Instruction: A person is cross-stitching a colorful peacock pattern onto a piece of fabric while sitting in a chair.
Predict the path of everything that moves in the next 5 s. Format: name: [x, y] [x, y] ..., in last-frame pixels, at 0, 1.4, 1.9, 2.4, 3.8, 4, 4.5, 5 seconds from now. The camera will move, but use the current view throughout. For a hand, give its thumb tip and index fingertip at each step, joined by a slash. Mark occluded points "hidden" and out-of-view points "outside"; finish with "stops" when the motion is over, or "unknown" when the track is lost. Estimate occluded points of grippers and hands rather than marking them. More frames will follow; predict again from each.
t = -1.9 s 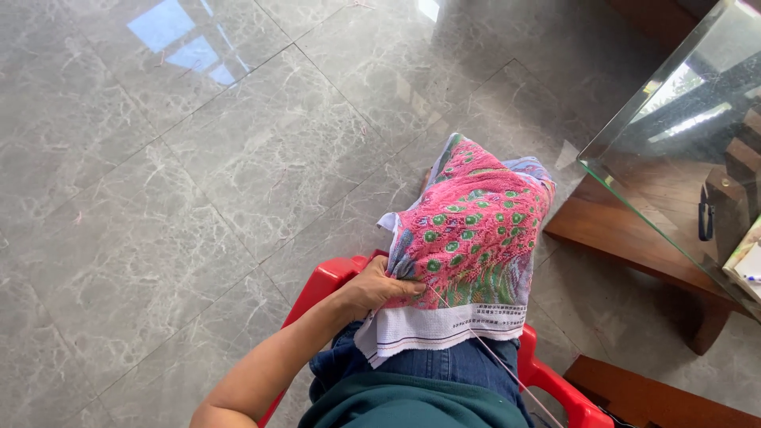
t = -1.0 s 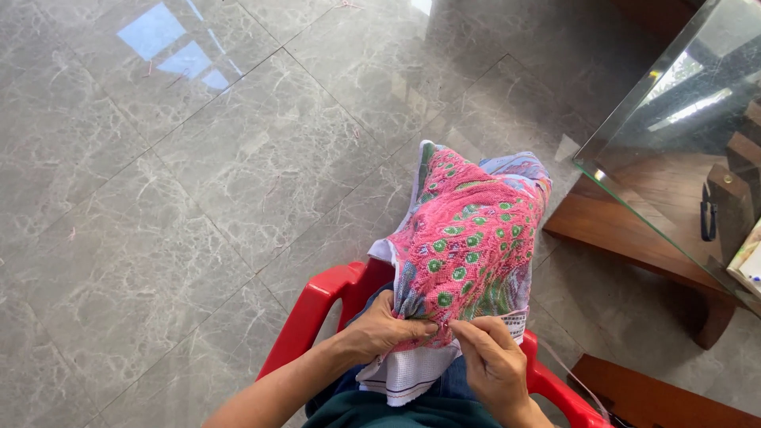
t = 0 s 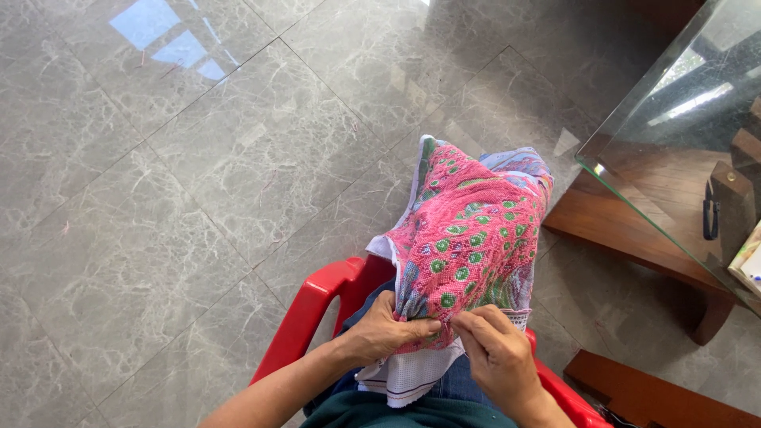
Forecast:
pink peacock cross-stitch fabric: [463, 257] [463, 268] [468, 267] [470, 279] [472, 266] stops
needle with pink thread: [451, 321] [534, 409] hidden hidden [462, 333] stops
left hand: [442, 325]/[444, 314] [448, 328]/[447, 313] [442, 322]/[444, 305] [461, 345]/[461, 321] [455, 333]/[459, 318] [455, 333]/[458, 320] [455, 331]/[453, 330] [453, 331]/[451, 329]
right hand: [455, 325]/[454, 317] outside unknown

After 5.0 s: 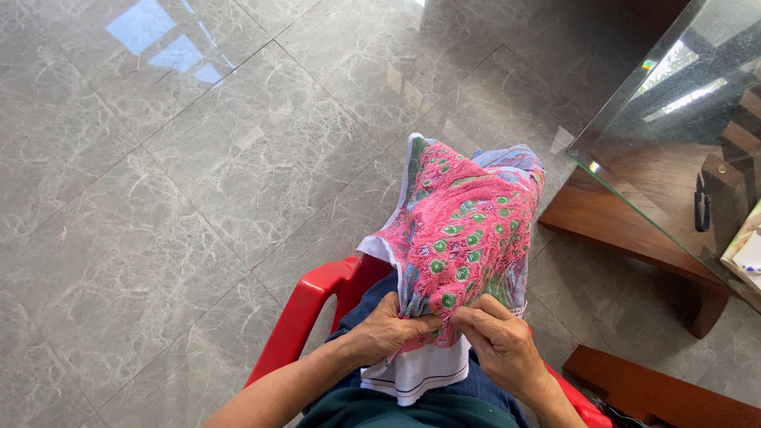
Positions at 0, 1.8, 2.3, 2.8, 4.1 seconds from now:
pink peacock cross-stitch fabric: [460, 256] [462, 271] [463, 273] [462, 272] [460, 265]
needle with pink thread: [451, 317] hidden hidden hidden [463, 336]
left hand: [443, 322]/[442, 320] [457, 340]/[454, 303] [452, 331]/[451, 306] [457, 341]/[452, 306] [459, 340]/[451, 330]

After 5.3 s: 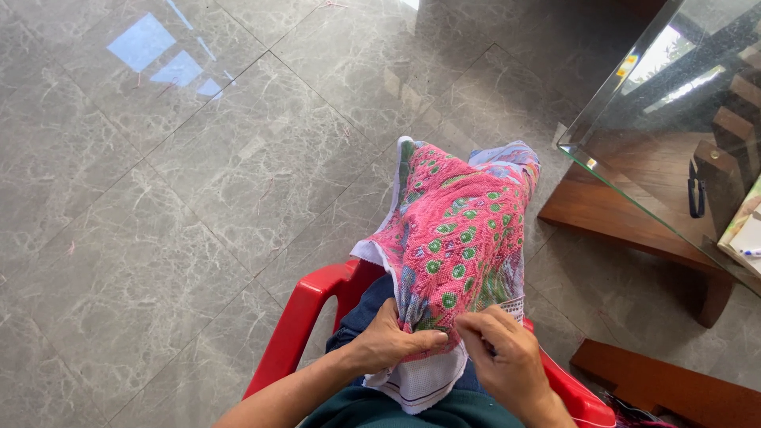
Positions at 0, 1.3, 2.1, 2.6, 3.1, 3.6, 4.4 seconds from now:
left hand: [447, 332]/[448, 308] [440, 320]/[446, 308] [437, 317]/[432, 299] [439, 315]/[441, 304] [441, 315]/[444, 303] [441, 320]/[449, 303] [446, 331]/[450, 315]

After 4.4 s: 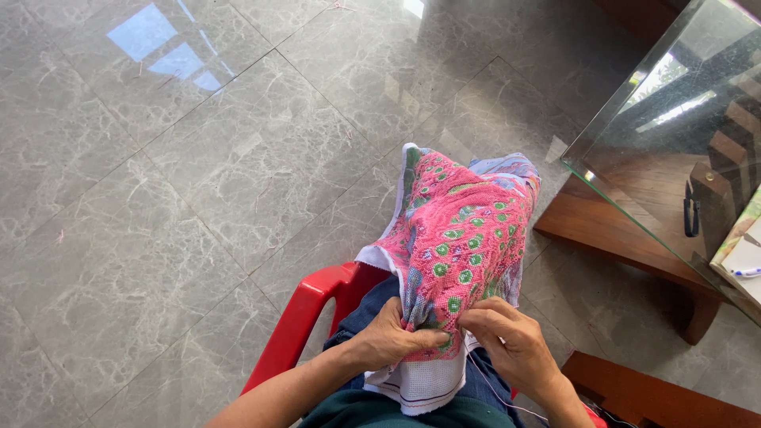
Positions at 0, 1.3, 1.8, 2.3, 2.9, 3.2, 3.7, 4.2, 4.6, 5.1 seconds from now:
needle with pink thread: [459, 320] hidden hidden [466, 345] [457, 335] [491, 318] [455, 330] stops
left hand: [450, 334]/[455, 319] [452, 356]/[453, 324] [449, 359]/[449, 318] [448, 335]/[445, 312] [447, 325]/[448, 315] stops

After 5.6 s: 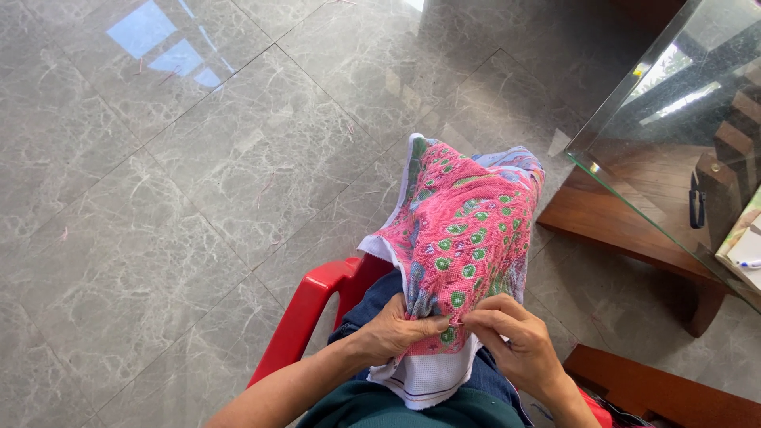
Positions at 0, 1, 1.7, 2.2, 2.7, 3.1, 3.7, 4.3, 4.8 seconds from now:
pink peacock cross-stitch fabric: [459, 256] [464, 271] [466, 273] [462, 269] [460, 265] [460, 266] [461, 267] [463, 258] [465, 259]
needle with pink thread: [459, 322] hidden hidden [479, 342] [466, 339] [468, 339] [477, 344] [506, 345] [517, 339]
left hand: [453, 321]/[463, 306] [462, 351]/[458, 314] [454, 352]/[454, 308] [463, 349]/[458, 315] [464, 348]/[463, 325] [465, 349]/[462, 329] [472, 354]/[465, 329] [489, 339]/[482, 323] [501, 330]/[501, 320]

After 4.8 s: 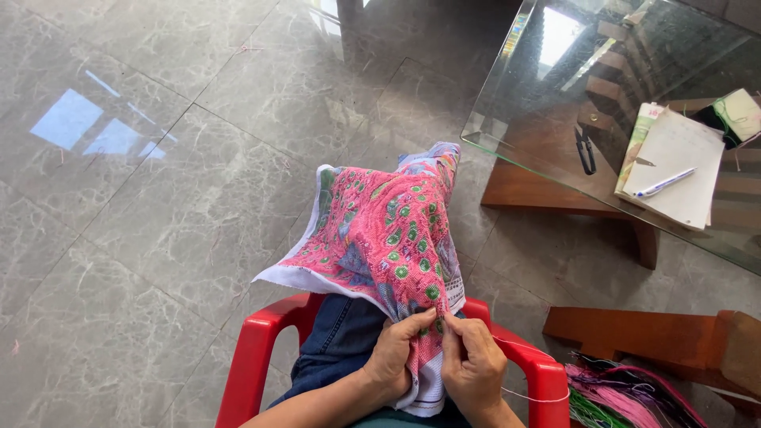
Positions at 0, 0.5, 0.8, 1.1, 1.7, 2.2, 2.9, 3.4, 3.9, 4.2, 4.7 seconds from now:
pink peacock cross-stitch fabric: [388, 256] [388, 252] [387, 253] [386, 252] [386, 252] [385, 254] [373, 255] [369, 251] [375, 253] stops
needle with pink thread: [445, 315] [432, 315] [431, 319] [431, 318] [428, 316] [425, 314] [379, 316] [431, 269] [420, 285] [414, 294] [446, 268]
left hand: [434, 312]/[434, 302] [426, 313]/[427, 310] [424, 314]/[422, 303] [425, 313]/[422, 304] [425, 315]/[424, 308] [420, 315]/[418, 307] [381, 329]/[379, 315] [347, 332]/[336, 325] [364, 350]/[376, 300] stops
right hand: [445, 327]/[445, 316] [434, 327]/[435, 318] [433, 328]/[433, 319] [434, 329]/[432, 317] [431, 328]/[430, 317] [425, 324]/[431, 313] [384, 319]/[384, 307] [484, 231]/[474, 249] unknown

